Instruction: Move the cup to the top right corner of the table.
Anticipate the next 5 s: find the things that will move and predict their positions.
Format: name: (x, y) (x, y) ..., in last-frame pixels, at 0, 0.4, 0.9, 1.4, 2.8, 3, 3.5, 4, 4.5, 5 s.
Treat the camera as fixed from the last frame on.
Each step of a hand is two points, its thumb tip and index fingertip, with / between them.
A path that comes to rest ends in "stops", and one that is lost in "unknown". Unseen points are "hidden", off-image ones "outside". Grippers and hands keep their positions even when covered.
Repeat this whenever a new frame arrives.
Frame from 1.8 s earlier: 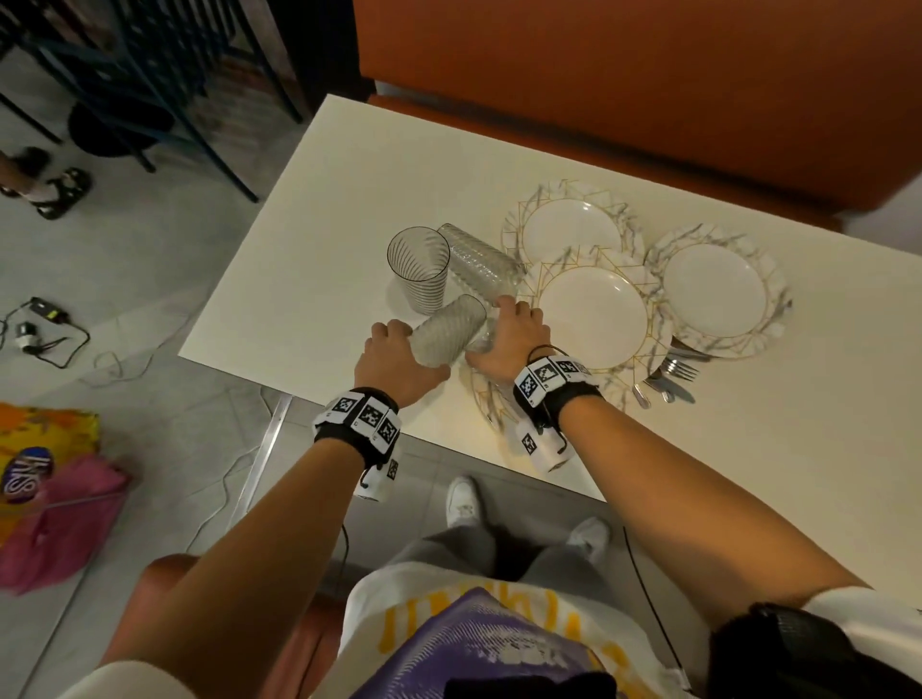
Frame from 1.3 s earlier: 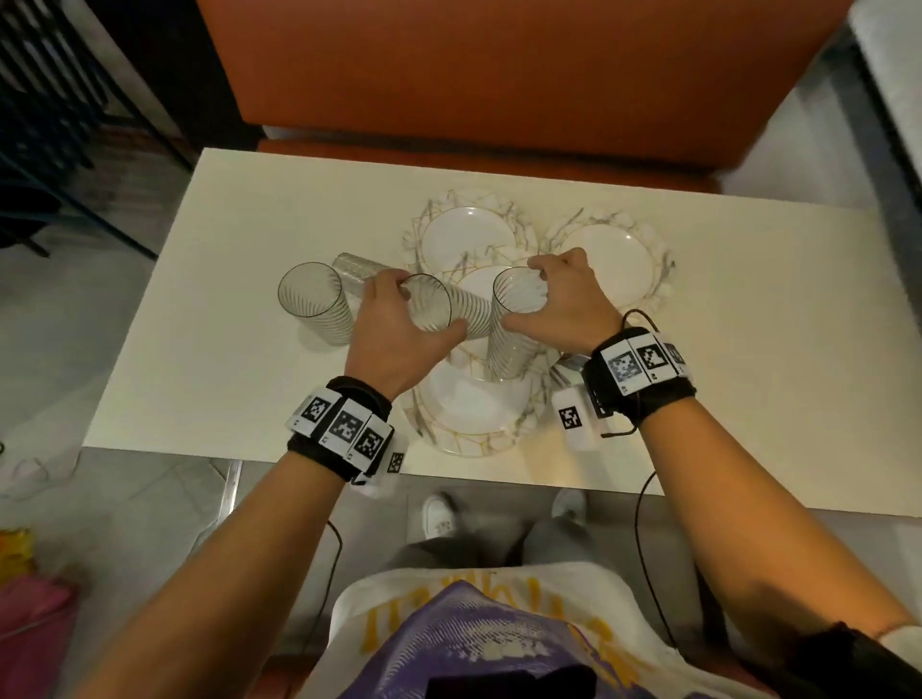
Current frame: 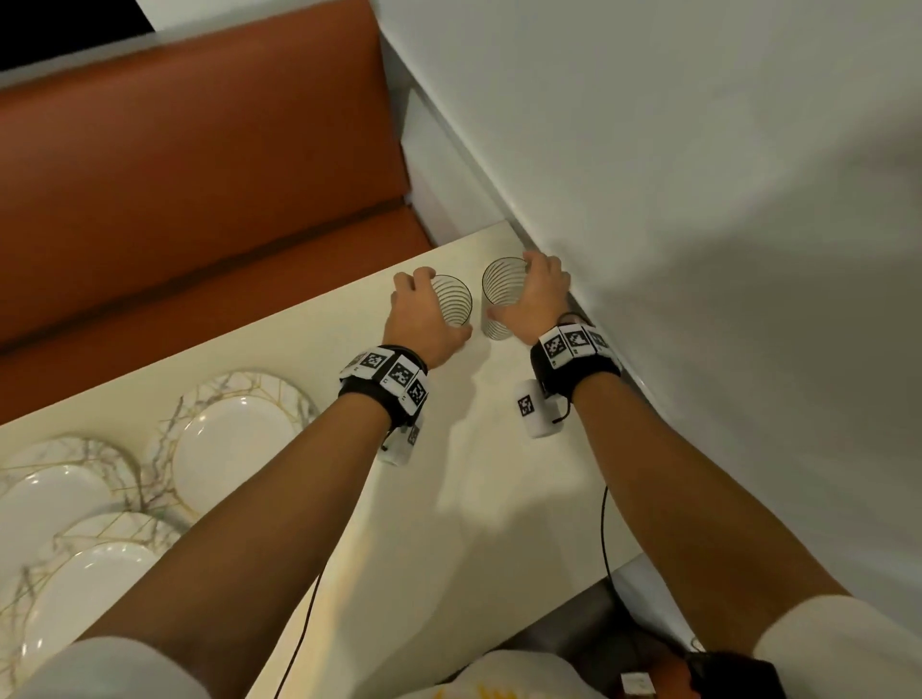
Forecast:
clear ribbed cup: (449, 303) (462, 282) (457, 286) (465, 284) stops
clear ribbed cup: (503, 294) (503, 270) (507, 267) stops
clear ribbed cup: outside outside outside outside outside outside (86, 466) (426, 366) (472, 333) (481, 322)
clear ribbed cup: outside outside outside outside outside outside (162, 452) (490, 368) (532, 329) (536, 313)
left hand: (470, 330)/(430, 277) (487, 303)/(444, 253) (480, 332)/(425, 267) (221, 494)/(213, 471) outside outside (47, 556)/outside (434, 425)/(382, 364) (496, 373)/(442, 325) (511, 360)/(453, 320)
right hand: (483, 310)/(526, 259) (489, 280)/(529, 232) (511, 280)/(529, 239) (250, 453)/(232, 444) outside outside (58, 532)/(106, 440) (449, 406)/(499, 348) (509, 353)/(557, 303) (516, 337)/(565, 289)

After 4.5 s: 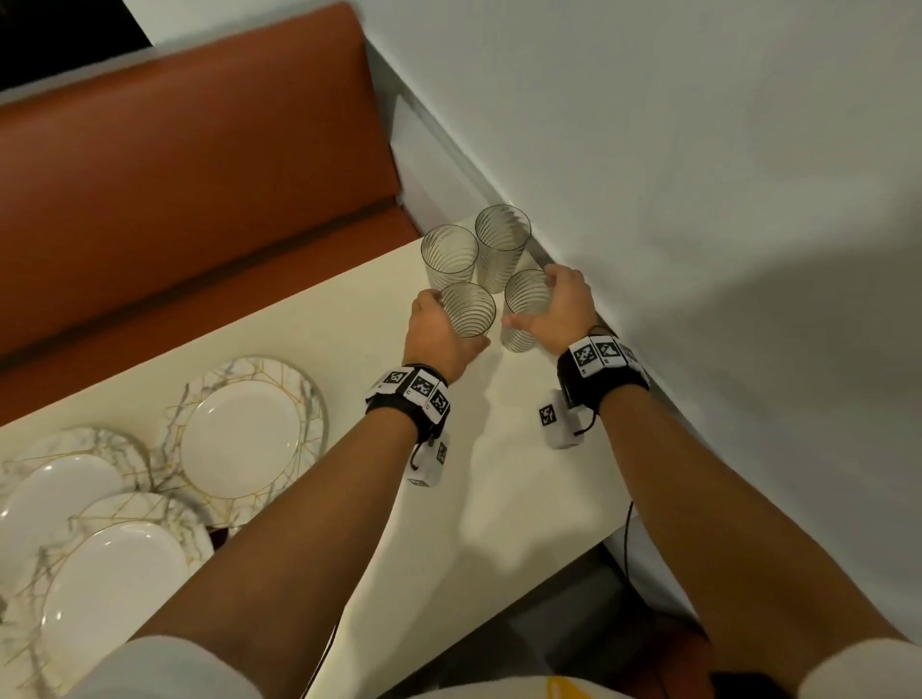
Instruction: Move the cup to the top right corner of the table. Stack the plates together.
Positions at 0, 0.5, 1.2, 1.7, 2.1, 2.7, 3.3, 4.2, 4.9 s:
clear ribbed cup: (467, 313) (475, 303) (505, 300) stops
clear ribbed cup: (524, 306) (527, 291) (557, 282) stops
white marble-rimmed plate: (112, 594) (112, 594) (112, 594) (112, 594) (99, 605) outside outside outside outside
left hand: (489, 339)/(436, 297) (503, 326)/(446, 293) (322, 405)/(324, 393) (33, 639)/(39, 617) outside outside outside outside outside
right hand: (501, 320)/(545, 271) (507, 304)/(552, 258) (381, 323)/(370, 306) (173, 549)/(183, 508) (160, 546)/(179, 525) outside (143, 620)/(149, 582) (30, 626)/(41, 590) (49, 539)/(79, 501)

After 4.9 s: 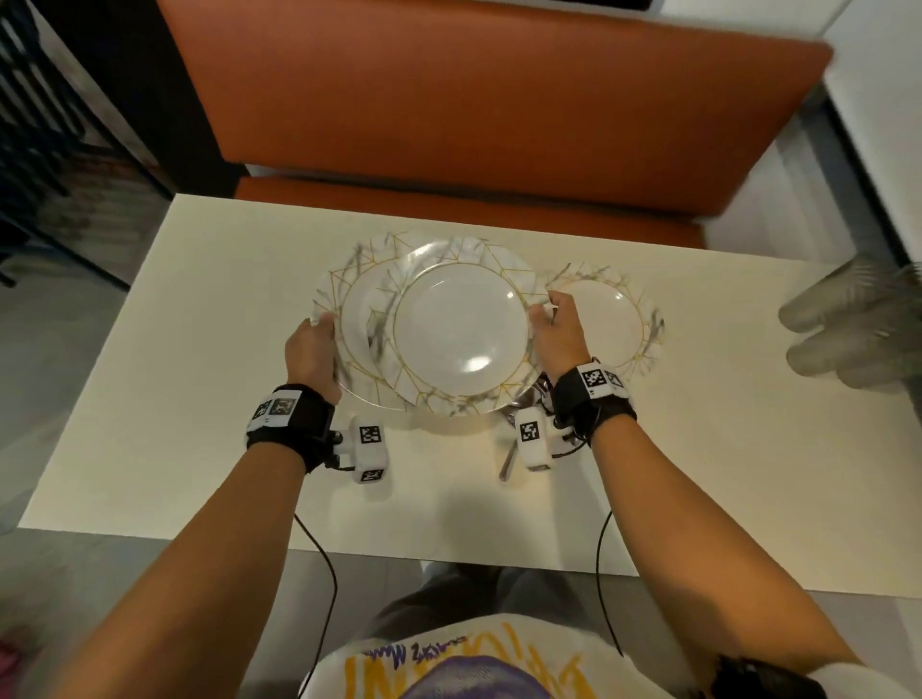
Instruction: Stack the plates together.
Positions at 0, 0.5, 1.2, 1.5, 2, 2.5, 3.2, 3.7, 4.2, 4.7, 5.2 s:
white marble-rimmed plate: (461, 327) (469, 328) (507, 287) (527, 270) (541, 263) (590, 268) hidden hidden hidden hidden hidden
white marble-rimmed plate: (601, 323) (601, 323) (601, 323) (590, 329) (604, 321) (662, 294) (522, 305) (428, 282) (394, 275) (364, 280) (345, 246)
white marble-rimmed plate: (455, 293) (455, 293) (455, 293) (455, 293) (455, 293) (455, 293) (455, 293) (455, 293) (455, 293) (463, 298) (510, 255)
left hand: (329, 318)/(337, 328) (398, 323)/(388, 321) (424, 286)/(408, 260) (443, 268)/(429, 238) (462, 259)/(444, 229) (508, 258)/(500, 224) (442, 281)/(439, 272) (366, 264)/(344, 252) (333, 269)/(308, 251) (306, 269)/(281, 248) (290, 232)/(266, 203)
right hand: (538, 305)/(546, 293) (549, 320)/(559, 301) (615, 297)/(605, 297) (656, 341)/(675, 328) (674, 323)/(673, 323) (744, 263)/(733, 262) (604, 279)/(600, 269) (502, 257)/(501, 245) (495, 237)/(484, 247) (504, 296)/(514, 291) (573, 234)/(570, 230)

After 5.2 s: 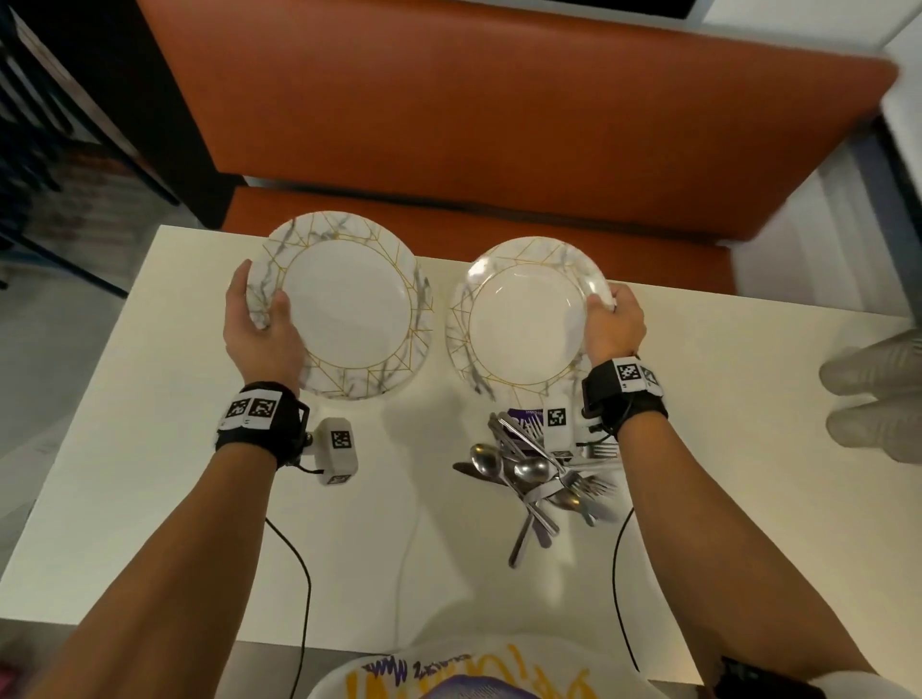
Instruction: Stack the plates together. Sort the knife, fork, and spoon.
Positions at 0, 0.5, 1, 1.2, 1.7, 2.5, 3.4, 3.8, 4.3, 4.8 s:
white marble-rimmed plate: (343, 303) (397, 343) hidden hidden hidden hidden hidden hidden hidden hidden
white marble-rimmed plate: (527, 321) (501, 344) (473, 370) (516, 387) (720, 482) (841, 531) (874, 544) stops
silver table knife: hidden hidden hidden hidden hidden (604, 464) (604, 464) (604, 464) (580, 457) (537, 456)
left hand: (279, 301)/(251, 268) (348, 320)/(331, 291) (384, 334)/(385, 304) (447, 350)/(423, 316) (650, 432)/(620, 399) (784, 485)/(751, 448) (743, 478)/(747, 477) (575, 462)/(573, 467) (558, 495)/(530, 484) (487, 458)/(490, 449)
right hand: (600, 299)/(595, 291) (577, 319)/(566, 307) (558, 346)/(562, 326) (595, 369)/(599, 351) (762, 488)/(784, 478) (885, 549)/(909, 540) (882, 528)/(889, 502) (660, 476)/(644, 470) (563, 480)/(569, 453) (590, 473)/(584, 458)

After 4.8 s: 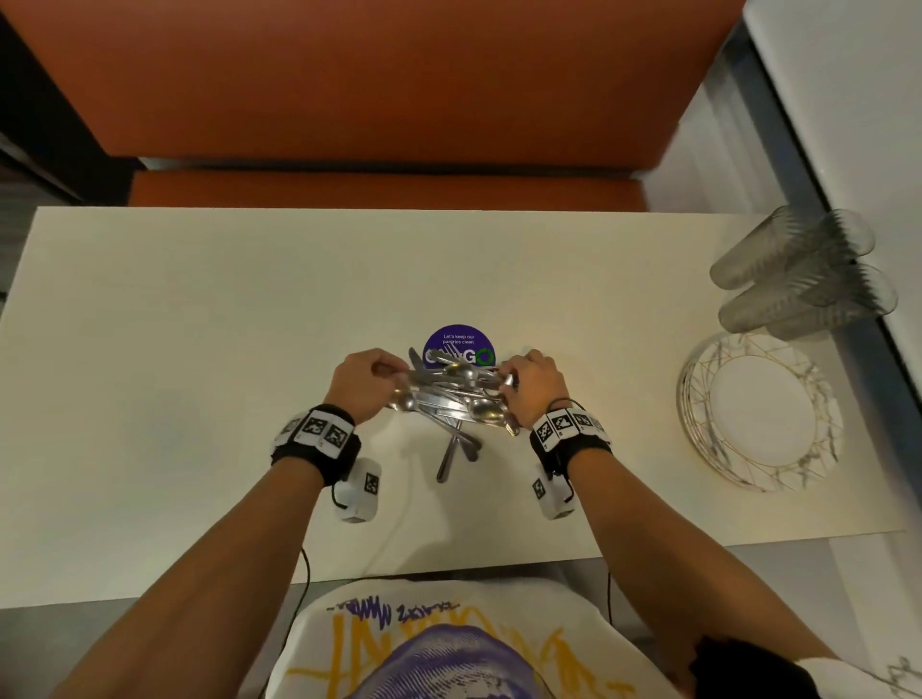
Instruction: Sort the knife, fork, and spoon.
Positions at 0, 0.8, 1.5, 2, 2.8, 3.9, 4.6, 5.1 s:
silver table knife: (458, 380) (401, 317) (352, 351) (345, 373) (335, 384) (395, 360) (396, 372) (364, 346)
silver table knife: (425, 405) (425, 405) (425, 405) (425, 405) (394, 398) (422, 349) (407, 333) (360, 345)
silver spoon: (408, 401) (408, 401) (406, 399) (419, 371) hidden hidden hidden (418, 328)
left hand: (403, 383)/(405, 374) (358, 297)/(365, 288) (343, 347)/(356, 340) (331, 365)/(345, 360) (322, 375)/(336, 370) (389, 345)/(409, 347) (394, 346)/(419, 350) (354, 369)/(372, 374)
right hand: (506, 386)/(501, 374) (445, 339)/(428, 349) (417, 410)/(422, 400) (440, 394)/(439, 385) (411, 399)/(415, 396) (421, 298)/(418, 291) (414, 299)/(407, 297) (417, 353)/(413, 349)

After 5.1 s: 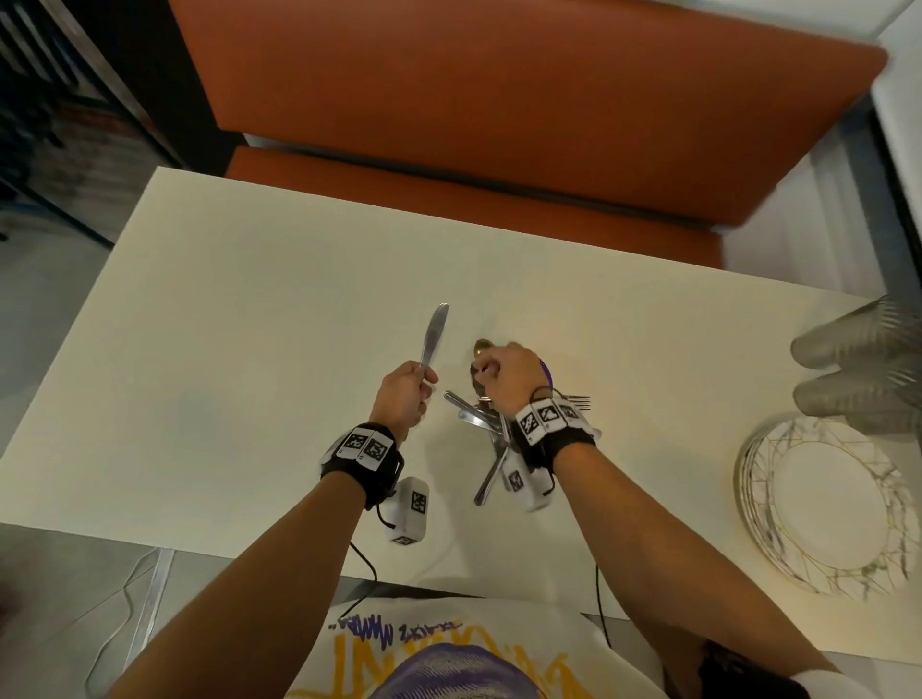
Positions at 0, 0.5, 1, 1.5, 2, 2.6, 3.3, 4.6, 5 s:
silver table knife: (428, 353) (419, 358) (401, 360) (385, 354) (375, 353) (380, 345) (439, 348) (500, 376) (443, 394)
silver table knife: (428, 353) (419, 358) (401, 360) (384, 354) (374, 352) (379, 345) (439, 347) (501, 377) (444, 395)
silver table knife: (476, 393) (476, 393) (434, 379) (400, 347) (398, 347) (418, 312) (450, 314) (544, 403) (472, 422)
left hand: (417, 375)/(434, 383) (408, 376)/(427, 383) (392, 375)/(412, 381) (375, 370)/(396, 376) (368, 366)/(389, 372) (370, 357)/(396, 359) (434, 353)/(456, 358) (488, 389)/(495, 404) (440, 403)/(448, 415)
right hand: (480, 371)/(475, 366) (500, 397)/(500, 384) (451, 381)/(459, 377) (428, 361)/(443, 367) (438, 373)/(444, 369) (444, 328)/(445, 323) (449, 331)/(455, 330) (543, 352)/(537, 339) (517, 439)/(511, 433)

